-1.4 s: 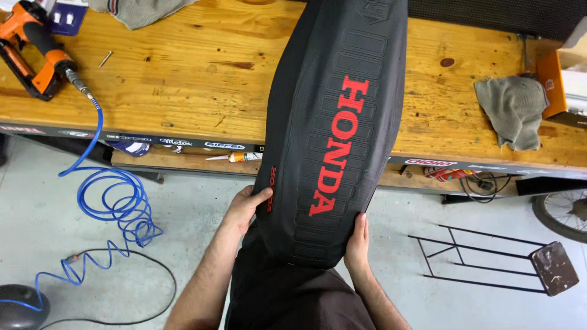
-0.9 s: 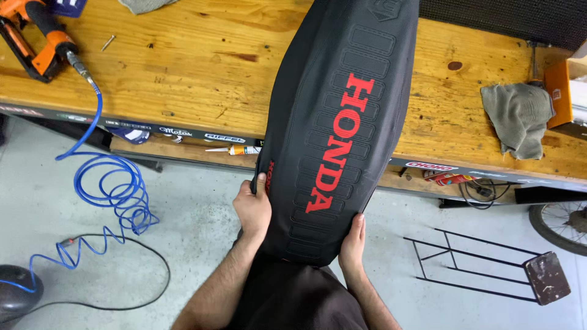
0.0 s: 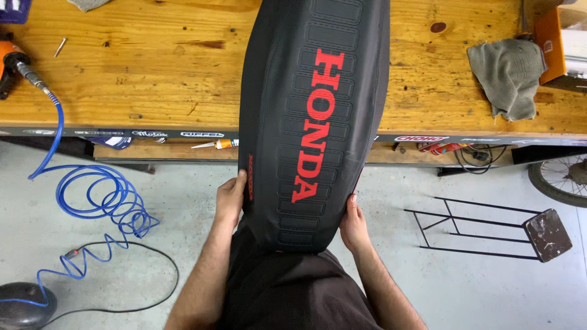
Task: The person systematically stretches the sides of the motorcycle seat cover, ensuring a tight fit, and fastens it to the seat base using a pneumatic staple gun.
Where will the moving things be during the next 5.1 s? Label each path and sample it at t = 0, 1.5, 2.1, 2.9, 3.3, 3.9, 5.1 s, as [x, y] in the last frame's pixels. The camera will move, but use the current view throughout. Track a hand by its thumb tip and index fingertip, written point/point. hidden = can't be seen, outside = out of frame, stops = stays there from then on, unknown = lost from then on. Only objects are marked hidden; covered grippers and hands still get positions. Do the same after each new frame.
left hand: [245, 176]/[252, 191] [257, 182]/[260, 194] [262, 186]/[266, 194] [257, 184]/[266, 186] [253, 178]/[257, 182] [251, 176]/[260, 181] [242, 179]/[262, 178]

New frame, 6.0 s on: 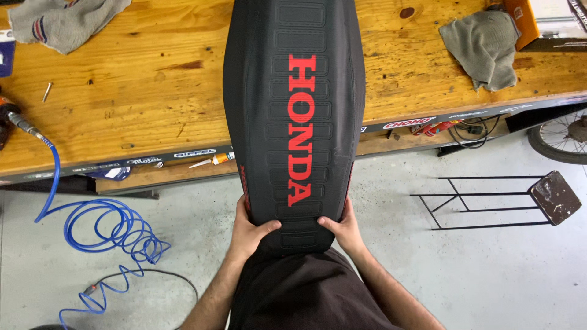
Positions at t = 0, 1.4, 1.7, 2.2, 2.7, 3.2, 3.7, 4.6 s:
left hand: [285, 224]/[250, 195] [252, 218]/[263, 209] [254, 221]/[261, 214] [253, 230]/[257, 222] [265, 235]/[263, 222] [253, 227]/[247, 225] [242, 213]/[250, 224] [250, 200]/[263, 198]
right hand: [317, 223]/[342, 192] [328, 223]/[331, 202] [328, 224]/[330, 203] [330, 220]/[332, 200] [333, 221]/[333, 203] [333, 224]/[328, 209] [335, 221]/[336, 203] [334, 219]/[333, 202]

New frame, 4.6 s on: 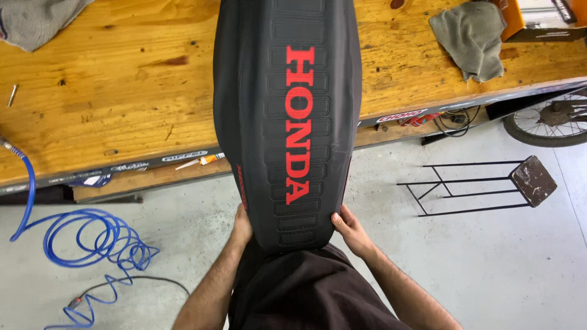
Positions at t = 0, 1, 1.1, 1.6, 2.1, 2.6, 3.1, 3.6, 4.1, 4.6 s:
left hand: [244, 202]/[257, 198] [243, 202]/[257, 208] [235, 202]/[255, 201] [238, 196]/[247, 205] [238, 195]/[249, 203] [238, 197]/[251, 201] [239, 195]/[252, 201] [240, 195]/[254, 200] [221, 142]/[204, 139] [242, 111]/[224, 111]
right hand: [332, 216]/[330, 199] [341, 209]/[325, 206] [341, 209]/[325, 207] [341, 209]/[324, 207] [341, 209]/[324, 207] [341, 209]/[323, 205] [341, 209]/[323, 207] [341, 208]/[324, 206] [373, 141]/[356, 140] [350, 127]/[343, 130]

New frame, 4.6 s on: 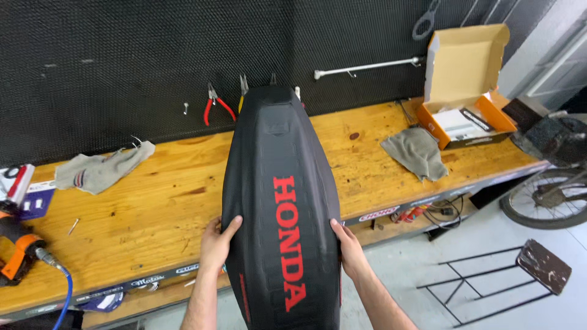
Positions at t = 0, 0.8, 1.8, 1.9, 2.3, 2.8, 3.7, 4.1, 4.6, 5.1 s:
black Honda motorcycle seat with cover: [283, 206] [283, 206] [284, 198] [283, 198] [281, 197] [284, 199] [282, 196] [282, 191] [284, 194] [284, 196]
left hand: [245, 220]/[232, 222] [268, 148]/[258, 132] [267, 114]/[257, 110] [266, 113]/[256, 108] [260, 114]/[255, 110] [248, 104]/[236, 123] [246, 103]/[241, 111] [276, 117]/[274, 105] [273, 121]/[263, 109] [274, 122]/[266, 113]
right hand: [334, 225]/[331, 228] [333, 227]/[327, 235] [321, 153]/[319, 143] [302, 127]/[301, 114] [282, 120]/[283, 104] [291, 112]/[297, 99] [285, 119]/[280, 101] [292, 123]/[285, 106] stops

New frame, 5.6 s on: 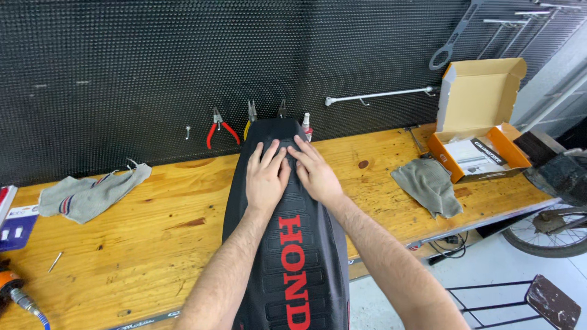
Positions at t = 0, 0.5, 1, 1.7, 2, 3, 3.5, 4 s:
black Honda motorcycle seat with cover: [288, 240] [289, 240] [290, 243] [224, 212] [257, 202] [264, 197] [247, 204] [244, 205]
left hand: [284, 162]/[285, 151] [282, 191]/[243, 173] [232, 216]/[234, 231] [209, 281]/[227, 275] [223, 259]/[241, 256] [198, 182]/[165, 184] [208, 169]/[186, 153] [210, 169]/[198, 166]
right hand: [300, 167]/[287, 152] [309, 205]/[326, 182] [350, 273]/[337, 280] [283, 197]/[301, 157] [281, 187]/[305, 163] [293, 159]/[293, 147] [235, 170]/[238, 146] [249, 171]/[264, 140]

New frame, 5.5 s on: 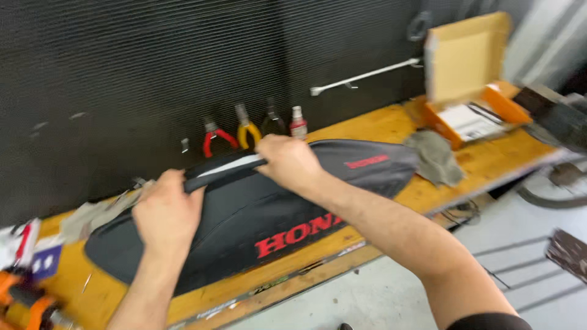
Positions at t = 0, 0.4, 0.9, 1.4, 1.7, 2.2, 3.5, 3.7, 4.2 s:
left hand: [200, 189]/[179, 182] [189, 182]/[171, 187] [198, 184]/[176, 189] [244, 172]/[214, 171] [227, 173]/[203, 176] [224, 172]/[203, 188] [213, 166]/[199, 169] [213, 159]/[197, 166] [228, 165]/[205, 181]
right hand: [258, 171]/[263, 160] [245, 160]/[255, 153] [253, 175]/[265, 157] [263, 165]/[274, 154] [255, 161]/[268, 152] [243, 169]/[267, 167] [245, 157]/[263, 152] [241, 153]/[263, 149] [239, 163]/[264, 163]

